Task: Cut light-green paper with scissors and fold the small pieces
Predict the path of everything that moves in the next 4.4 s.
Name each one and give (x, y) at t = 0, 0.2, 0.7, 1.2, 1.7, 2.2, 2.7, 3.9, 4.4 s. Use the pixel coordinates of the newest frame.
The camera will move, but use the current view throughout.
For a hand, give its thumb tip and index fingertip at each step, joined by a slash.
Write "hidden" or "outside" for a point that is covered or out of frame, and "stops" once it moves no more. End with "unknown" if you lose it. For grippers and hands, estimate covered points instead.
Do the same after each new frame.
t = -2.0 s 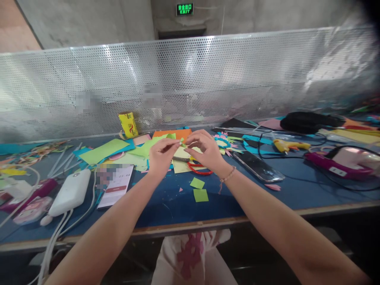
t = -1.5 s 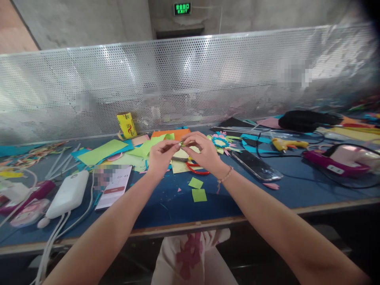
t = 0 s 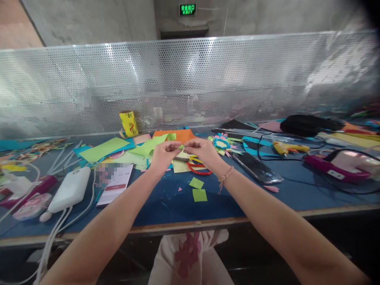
red-handled scissors: (194, 165) (194, 165) (194, 165) (194, 165) (194, 165) (192, 158) (187, 151) (182, 154) (183, 153)
small folded light-green paper piece: (182, 147) (183, 148) (181, 149) (182, 149) (180, 148) (170, 138) stops
left hand: (183, 150)/(182, 144) (183, 150)/(182, 145) (184, 153)/(183, 147) (181, 150)/(182, 146) (180, 146)/(178, 149) (169, 138)/(165, 139) (167, 137)/(164, 138) stops
right hand: (184, 149)/(184, 147) (183, 150)/(184, 147) (183, 149)/(183, 151) (183, 148)/(183, 150) (189, 150)/(189, 150) (191, 159)/(196, 159) (182, 154)/(188, 153) (176, 156)/(187, 158) (179, 154)/(186, 157)

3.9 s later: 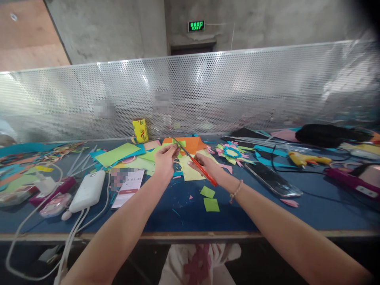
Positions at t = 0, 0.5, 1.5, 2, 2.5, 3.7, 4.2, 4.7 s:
left hand: (178, 144)/(176, 145) (176, 144)/(174, 144) (177, 143)/(175, 146) (178, 143)/(177, 145) (180, 145)/(179, 143) (178, 145)/(174, 145) (184, 151)/(181, 149) (182, 147)/(178, 145)

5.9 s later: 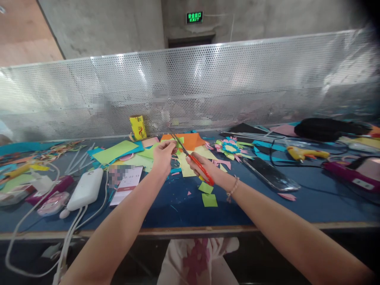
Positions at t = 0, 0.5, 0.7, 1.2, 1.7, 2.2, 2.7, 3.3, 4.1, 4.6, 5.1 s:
red-handled scissors: (191, 158) (191, 158) (196, 156) (199, 164) (200, 167) stops
small folded light-green paper piece: (179, 142) (179, 143) (178, 143) (181, 145) (191, 154) (190, 152) (191, 153) (190, 152) (190, 154) stops
left hand: (177, 143)/(176, 143) (176, 141)/(174, 143) (176, 141)/(175, 143) (181, 147)/(180, 145) (193, 155)/(191, 151) (191, 155)/(188, 152) (190, 151)/(189, 151) (189, 151)/(189, 152) (190, 151)/(191, 152) (189, 152)/(191, 154) (191, 153)/(192, 155)
right hand: (185, 160)/(192, 164) (184, 158)/(196, 162) (189, 155)/(197, 159) (198, 160)/(202, 155) (193, 152)/(192, 154) (194, 150)/(194, 149) (195, 152)/(192, 150) (195, 152)/(188, 151) (197, 153)/(190, 152) (199, 156)/(191, 156) (200, 158)/(191, 159)

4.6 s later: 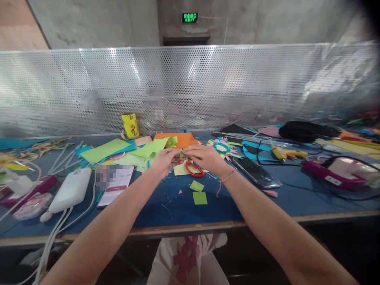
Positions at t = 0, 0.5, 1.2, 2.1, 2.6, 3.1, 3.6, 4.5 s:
right hand: (191, 155)/(182, 155) (191, 157)/(183, 158) (185, 151)/(186, 154) (185, 155)/(185, 156) (186, 153)/(180, 151) (187, 149)/(186, 149) (189, 143)/(188, 144) (189, 150)/(184, 151)

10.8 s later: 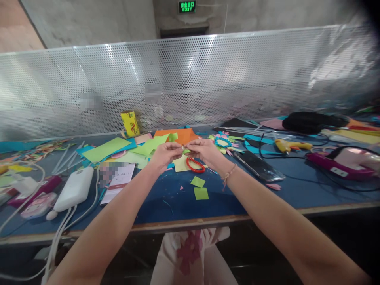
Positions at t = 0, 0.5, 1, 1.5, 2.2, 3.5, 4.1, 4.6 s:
left hand: (185, 150)/(181, 148) (186, 152)/(183, 150) (187, 148)/(185, 149) (184, 150)/(182, 149) (186, 154)/(184, 153) (183, 153)/(183, 157) stops
right hand: (186, 147)/(186, 147) (186, 151)/(184, 149) (185, 152)/(185, 151) (184, 152)/(185, 151) (186, 153)/(186, 155) (183, 154)/(185, 158) stops

